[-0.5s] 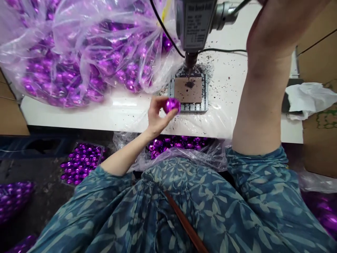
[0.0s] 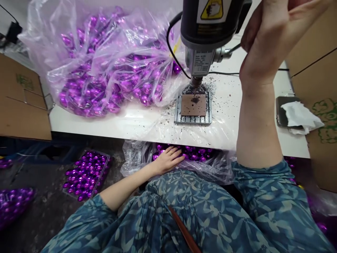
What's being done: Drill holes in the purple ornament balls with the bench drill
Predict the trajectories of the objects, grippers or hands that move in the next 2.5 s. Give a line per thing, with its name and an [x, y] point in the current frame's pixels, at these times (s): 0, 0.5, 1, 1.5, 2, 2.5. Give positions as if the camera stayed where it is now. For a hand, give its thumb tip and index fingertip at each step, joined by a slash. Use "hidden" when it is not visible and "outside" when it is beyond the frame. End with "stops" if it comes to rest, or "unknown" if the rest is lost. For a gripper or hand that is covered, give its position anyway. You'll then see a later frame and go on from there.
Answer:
purple ornament ball: hidden hidden hidden hidden [176, 95] [183, 98]
clear plastic bag of purple balls with yellow tie: [149, 70] [142, 63] [138, 59] stops
left hand: [178, 163]/[182, 160] [168, 84]/[176, 78] [162, 88]/[158, 83] [157, 99]/[153, 91] [170, 88]/[175, 88] [179, 92]/[181, 89]

